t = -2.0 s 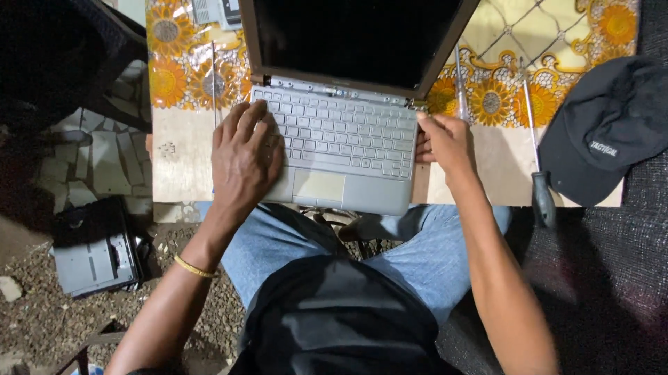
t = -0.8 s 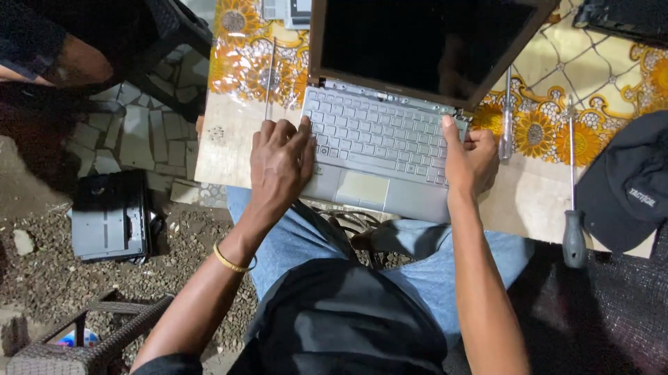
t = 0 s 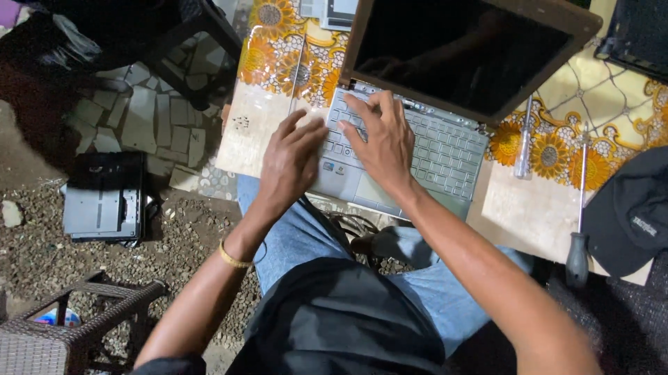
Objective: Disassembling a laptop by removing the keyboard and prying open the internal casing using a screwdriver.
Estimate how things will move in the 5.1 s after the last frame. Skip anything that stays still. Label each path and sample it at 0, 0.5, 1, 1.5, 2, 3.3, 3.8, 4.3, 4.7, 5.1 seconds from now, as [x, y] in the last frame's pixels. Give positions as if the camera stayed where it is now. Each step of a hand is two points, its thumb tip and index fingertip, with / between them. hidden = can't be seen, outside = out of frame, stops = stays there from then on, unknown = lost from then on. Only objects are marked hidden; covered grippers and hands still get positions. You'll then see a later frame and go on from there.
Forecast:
small silver laptop: [412, 117] [412, 117] [412, 117] [412, 117] [412, 117] [420, 124] [418, 120] [415, 117] [413, 116] [426, 119]
thin screwdriver with black handle and blue cap: [292, 99] [259, 118] [273, 110] stops
left hand: [315, 144]/[327, 133] [307, 166]/[329, 154] [322, 159]/[331, 132] [346, 166]/[349, 147] [319, 141]/[320, 129] [360, 175]/[345, 143] [360, 160]/[344, 136] [450, 229]/[501, 191] [475, 196]/[478, 193] [487, 189]/[472, 196]
right hand: [344, 122]/[346, 101] [334, 152]/[348, 102] [389, 160]/[393, 125] [377, 164]/[391, 126] outside [476, 210]/[485, 200] [471, 203]/[479, 187] [460, 209]/[455, 204] [466, 203]/[456, 194] [483, 200]/[469, 190]

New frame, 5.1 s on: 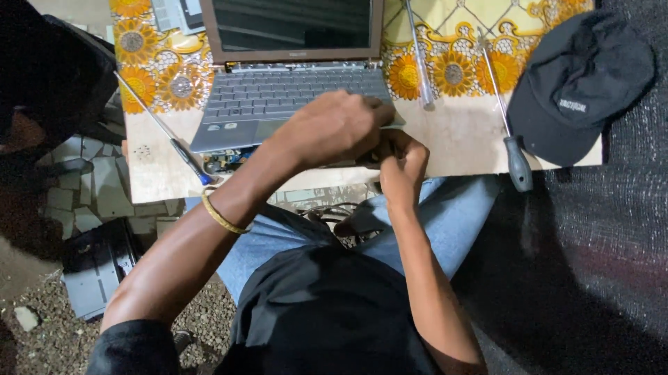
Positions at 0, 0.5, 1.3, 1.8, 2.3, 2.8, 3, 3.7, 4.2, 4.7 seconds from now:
small silver laptop: [297, 83] [289, 89] [280, 92] [277, 94] [279, 96] [283, 99] [292, 112] [301, 102] stops
left hand: [367, 127]/[361, 139] [356, 139]/[379, 129] [341, 155]/[371, 141] [353, 136]/[367, 132] [346, 154]/[351, 141] [301, 157]/[294, 142] [304, 150]/[295, 139] [325, 78]/[297, 87] [331, 68]/[296, 76] [332, 69]/[320, 70]
right hand: [390, 140]/[376, 136] [382, 107]/[379, 81] [359, 102]/[349, 115] [366, 102]/[356, 115] [366, 104]/[358, 112] [374, 108]/[364, 111] [392, 132]/[382, 123] [395, 126]/[393, 120] [398, 130]/[396, 119] [401, 132]/[397, 127]

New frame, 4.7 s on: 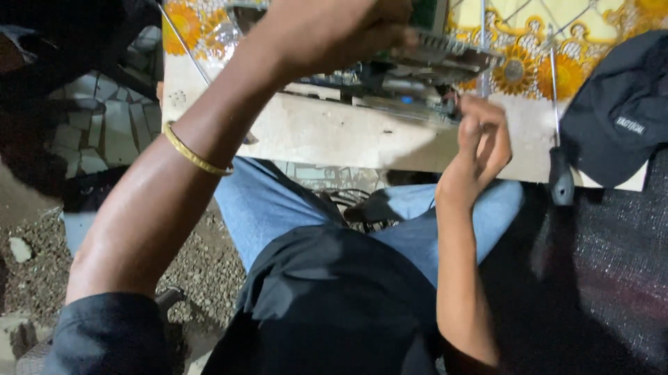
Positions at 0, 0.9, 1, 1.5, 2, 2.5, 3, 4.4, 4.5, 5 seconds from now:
small silver laptop: [360, 71] [302, 79] [295, 84] [337, 68] [342, 30] [357, 23] [359, 11] [347, 3] stops
right hand: [475, 116]/[466, 110] [484, 97]/[501, 84] [484, 93]/[510, 74] [475, 81]/[464, 82] outside/[485, 11] [349, 113]/[356, 102] [466, 60]/[473, 57] outside/[451, 4] stops

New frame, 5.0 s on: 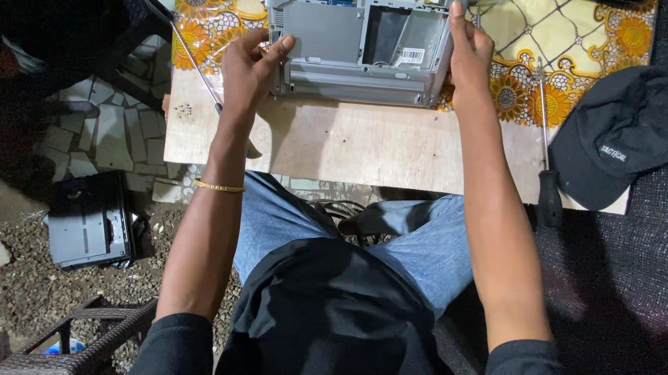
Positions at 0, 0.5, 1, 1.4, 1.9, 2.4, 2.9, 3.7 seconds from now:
small silver laptop: [363, 42] [362, 42] [364, 33] [367, 30] [366, 22] [369, 62] [375, 81] [360, 84]
thin screwdriver with black handle and blue cap: [211, 89] [211, 89] [211, 89] [211, 89] [211, 89] [211, 89] [211, 89] [106, 52]
left hand: [291, 40]/[277, 59] [277, 53]/[276, 51] [284, 85]/[268, 54] [285, 88]/[267, 53] [281, 92]/[260, 44] [278, 122]/[273, 91] [226, 148]/[229, 125] outside
right hand: [457, 7]/[453, 40] [456, 5]/[449, 33] [456, 6]/[446, 30] [461, 6]/[464, 51] [459, 12]/[459, 22] [469, 68]/[471, 81] [462, 75]/[465, 96] [465, 110]/[469, 106]

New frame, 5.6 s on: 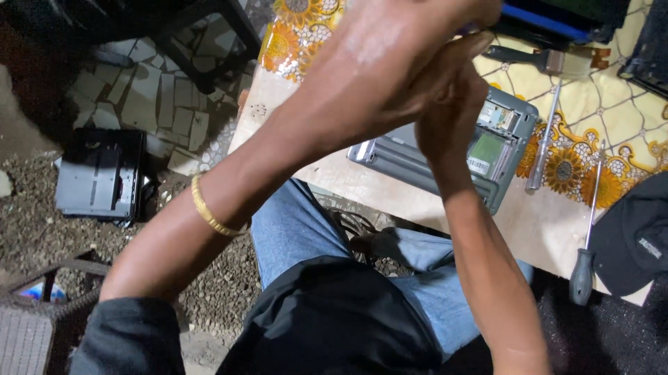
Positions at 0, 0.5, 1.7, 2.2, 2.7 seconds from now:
thin screwdriver with black handle and blue cap: [464, 31] outside [455, 18] [445, 19] [439, 43]
right hand: [423, 66]/[427, 93] [415, 73]/[436, 90] [414, 56]/[434, 40] [403, 50]/[410, 44] [399, 59]/[416, 68]

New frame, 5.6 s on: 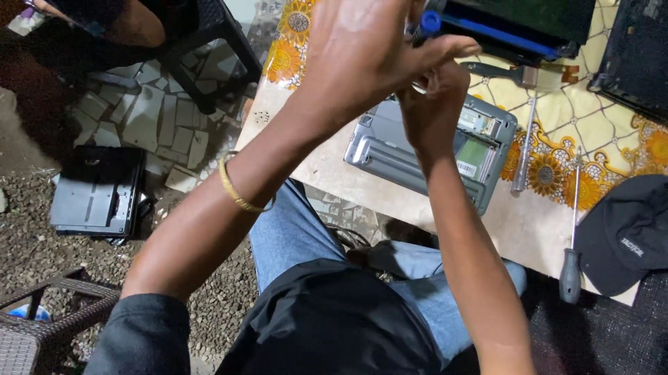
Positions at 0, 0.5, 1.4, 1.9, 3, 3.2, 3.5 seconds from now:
thin screwdriver with black handle and blue cap: [420, 44] [410, 50] [429, 47] [419, 43] [418, 54] [410, 55] [420, 59]
left hand: [470, 52]/[428, 12] [445, 65]/[407, 19] [443, 42]/[416, 19] [436, 41]/[432, 23] [453, 61]/[415, 30] [428, 59]/[417, 39] [423, 72]/[405, 51]
right hand: [392, 68]/[398, 69] [380, 72]/[388, 80] [399, 59]/[409, 65] [399, 59]/[405, 57] [398, 75]/[409, 60] [391, 79]/[401, 71] [397, 82]/[404, 83]

